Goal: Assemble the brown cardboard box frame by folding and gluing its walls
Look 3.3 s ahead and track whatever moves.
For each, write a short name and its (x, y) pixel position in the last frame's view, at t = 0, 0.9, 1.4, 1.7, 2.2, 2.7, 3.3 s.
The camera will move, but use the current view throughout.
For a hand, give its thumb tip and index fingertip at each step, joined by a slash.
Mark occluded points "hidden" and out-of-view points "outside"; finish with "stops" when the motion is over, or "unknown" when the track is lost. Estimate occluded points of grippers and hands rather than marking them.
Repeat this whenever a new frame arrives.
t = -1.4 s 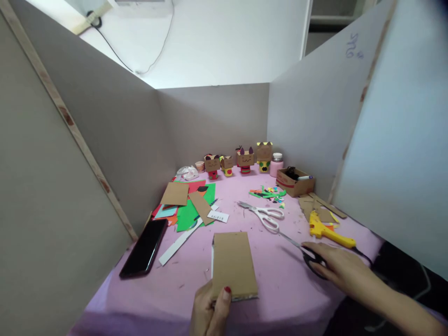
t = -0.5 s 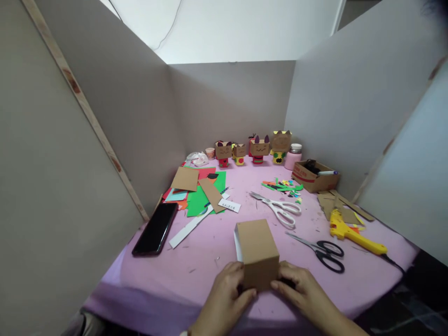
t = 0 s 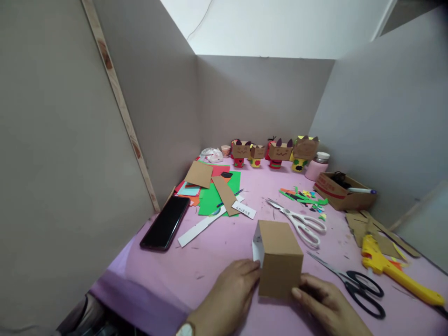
brown cardboard box frame: (278, 259) (281, 251) (282, 251) (281, 251) (277, 250) (269, 248) (269, 246)
right hand: (291, 289)/(288, 299) (289, 278)/(285, 282) (287, 281)/(282, 284) (287, 282)/(283, 284) (301, 262)/(301, 237) (265, 266)/(254, 219) (269, 267)/(258, 220)

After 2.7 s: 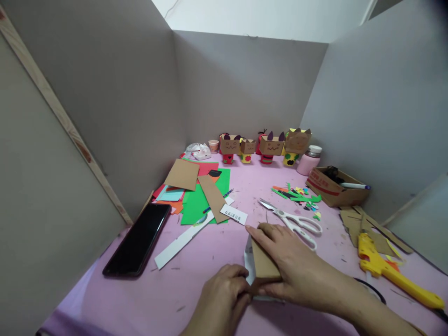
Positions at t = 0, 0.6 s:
left hand: (246, 297)/(258, 304) (252, 301)/(259, 242)

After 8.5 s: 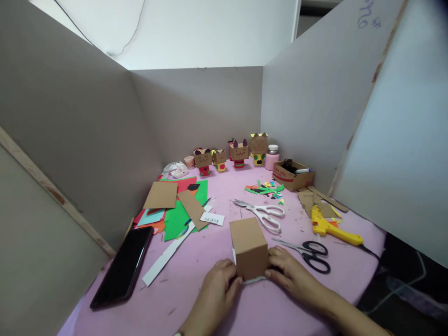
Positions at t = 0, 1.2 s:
brown cardboard box frame: (249, 249) (252, 240)
left hand: (241, 278)/(248, 283) (251, 263)/(248, 277)

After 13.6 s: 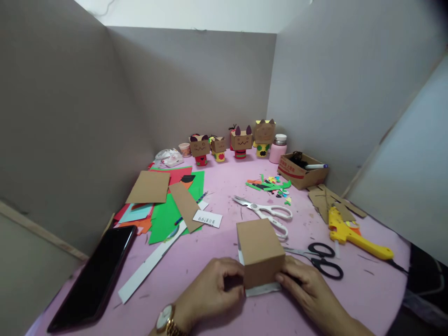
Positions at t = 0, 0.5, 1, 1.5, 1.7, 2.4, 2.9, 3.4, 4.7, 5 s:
brown cardboard box frame: (260, 255) (264, 249) (268, 243) (264, 289) (261, 282) (247, 262) stops
left hand: (237, 293)/(253, 296) (243, 283)/(251, 296) (236, 267)/(256, 263) (228, 282)/(238, 286) (230, 286)/(240, 281) (230, 302)/(239, 292) (241, 301)/(248, 312) (239, 300)/(252, 298) (237, 298)/(246, 304) (237, 300)/(248, 305)
right hand: (276, 271)/(279, 288) (279, 270)/(279, 283) (283, 263)/(279, 276) (294, 317)/(291, 333) (283, 306)/(284, 322) (266, 274)/(278, 292) (266, 274)/(273, 291) (267, 275)/(279, 294) (267, 276)/(281, 295) (267, 277)/(282, 296)

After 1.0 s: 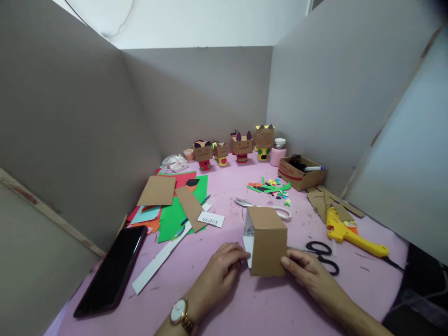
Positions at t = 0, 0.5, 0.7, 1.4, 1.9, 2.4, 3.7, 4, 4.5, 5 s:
brown cardboard box frame: (267, 241) (262, 281) (259, 276) (247, 257) stops
left hand: (238, 263)/(255, 259) (230, 275)/(239, 280) (232, 279)/(241, 275) (232, 293)/(240, 285) (241, 291)/(248, 302) (239, 291)/(251, 290) (238, 289)/(246, 295) stops
right hand: (279, 257)/(277, 271) (287, 303)/(286, 319) (278, 294)/(280, 311) (265, 268)/(276, 285) (264, 268)/(271, 284) (265, 269)/(276, 287) (265, 271)/(278, 287) (265, 271)/(279, 289) (265, 271)/(276, 288) (267, 268)/(270, 279)

